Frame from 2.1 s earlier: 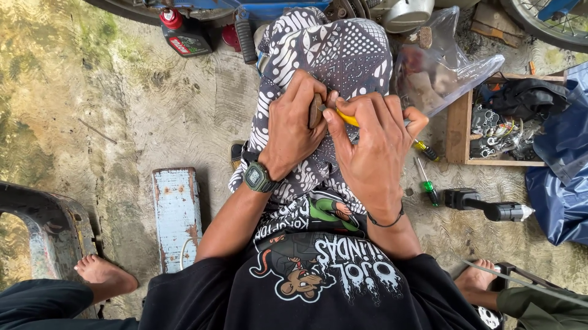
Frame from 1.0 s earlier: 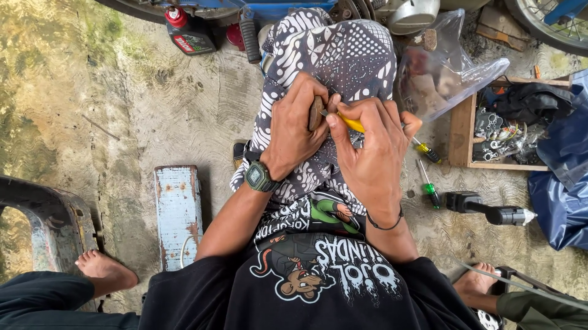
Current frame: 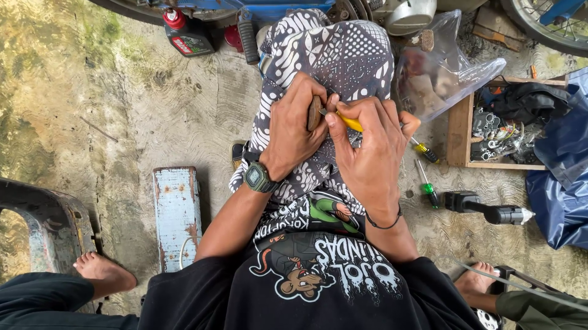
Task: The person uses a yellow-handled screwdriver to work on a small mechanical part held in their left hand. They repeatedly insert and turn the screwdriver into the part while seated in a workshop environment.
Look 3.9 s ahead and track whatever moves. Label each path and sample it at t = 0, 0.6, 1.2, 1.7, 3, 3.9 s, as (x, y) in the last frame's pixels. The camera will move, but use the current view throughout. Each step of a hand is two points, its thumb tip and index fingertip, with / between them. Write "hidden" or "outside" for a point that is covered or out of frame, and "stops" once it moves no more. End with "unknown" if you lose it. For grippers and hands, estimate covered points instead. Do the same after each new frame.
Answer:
brown round mechanical part: (314, 113) (315, 114) (312, 110) (311, 105) (305, 103) (304, 104)
yellow-handled tool: (351, 122) (350, 120) (347, 119) (345, 122) (339, 120) (338, 117)
left hand: (336, 98)/(324, 102) (333, 102)/(324, 103) (330, 97)/(322, 100) (329, 92)/(320, 96) (326, 93)/(317, 95) (324, 96)/(315, 94)
right hand: (330, 113)/(341, 120) (329, 112)/(337, 116) (326, 111)/(337, 117) (325, 114)/(338, 120) (317, 114)/(330, 118) (318, 108)/(328, 110)

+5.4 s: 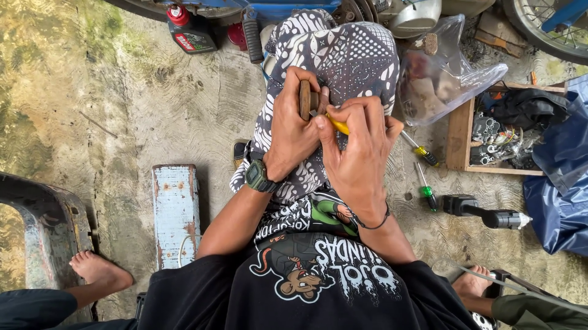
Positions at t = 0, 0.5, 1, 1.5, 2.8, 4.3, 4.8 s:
brown round mechanical part: (307, 100) (307, 100) (312, 106) (317, 108) (322, 112) stops
yellow-handled tool: (340, 126) (339, 124) (346, 124) (349, 123) (353, 133) (354, 125) (354, 131)
left hand: (326, 90)/(316, 92) (327, 91)/(316, 93) (333, 100)/(323, 96) (337, 102)/(326, 100) (332, 105)/(325, 104) stops
right hand: (319, 118)/(330, 121) (319, 115)/(329, 119) (327, 115)/(338, 120) (331, 115)/(343, 120) (335, 123)/(348, 131) (334, 114)/(346, 122) (334, 121)/(347, 129)

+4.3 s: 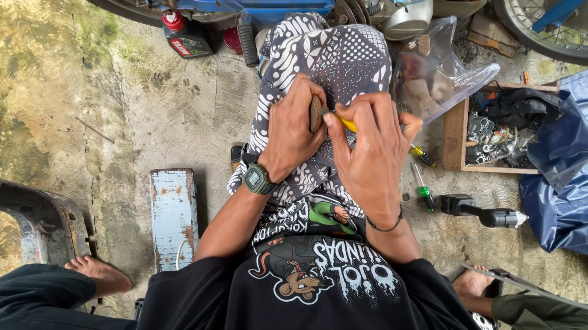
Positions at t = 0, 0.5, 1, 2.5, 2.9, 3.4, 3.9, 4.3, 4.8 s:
brown round mechanical part: (316, 113) (317, 113) (316, 114) (313, 111) (307, 104) (304, 103) (304, 107) (304, 113) (299, 107)
yellow-handled tool: (348, 124) (348, 130) (348, 124) (346, 127) (375, 123) (342, 128) (342, 116) (341, 113) (336, 122)
left hand: (330, 102)/(321, 102) (331, 105)/(321, 105) (331, 103)/(322, 102) (322, 108)/(320, 101) (336, 108)/(311, 85) (316, 112)/(301, 92) (275, 102)/(282, 103) (323, 132)/(312, 86) (312, 102)/(308, 78)
right hand: (329, 113)/(341, 121) (329, 120)/(342, 128) (327, 112)/(341, 121) (328, 115)/(338, 122) (367, 104)/(358, 98) (325, 123)/(326, 92) (309, 108)/(306, 88) (318, 110)/(316, 89) (332, 126)/(326, 87)

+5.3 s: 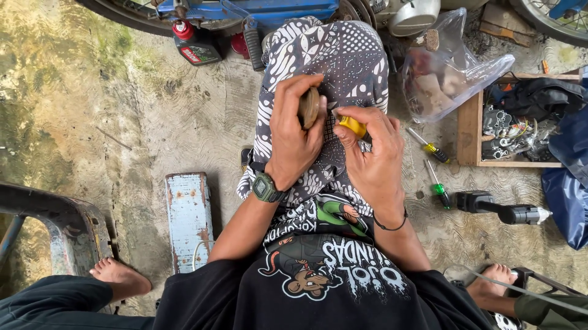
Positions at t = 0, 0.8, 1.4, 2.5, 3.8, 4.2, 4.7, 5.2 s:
brown round mechanical part: (310, 107) (311, 106) (308, 93) (315, 98) stops
yellow-handled tool: (352, 126) (357, 119) (354, 115) (354, 114) (348, 119) (345, 119) (363, 109) (374, 84)
left hand: (320, 96)/(320, 77) (324, 99)/(316, 83) (326, 87)/(293, 46) (329, 90)/(317, 79) (322, 85)/(315, 79) (318, 83)/(311, 75) (323, 84)/(317, 75) (324, 87)/(320, 77)
right hand: (336, 125)/(340, 110) (338, 117)/(345, 104) (344, 116)/(341, 102) (339, 110)/(344, 101) (325, 110)/(344, 113) (321, 108)/(340, 111) (334, 88)/(337, 94) (339, 49)/(353, 82)

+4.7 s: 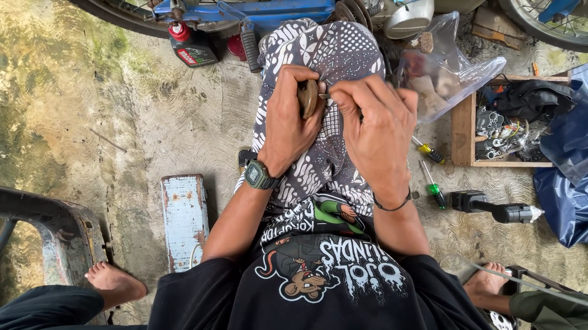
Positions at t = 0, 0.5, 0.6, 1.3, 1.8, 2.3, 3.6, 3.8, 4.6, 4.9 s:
yellow-handled tool: (360, 110) (370, 85) (371, 85) (371, 87) (368, 90) (368, 85) stops
right hand: (331, 90)/(334, 96) (335, 51)/(350, 84) (334, 52)/(350, 85) (338, 56)/(349, 88) (336, 62)/(344, 92) (337, 57)/(343, 84) stops

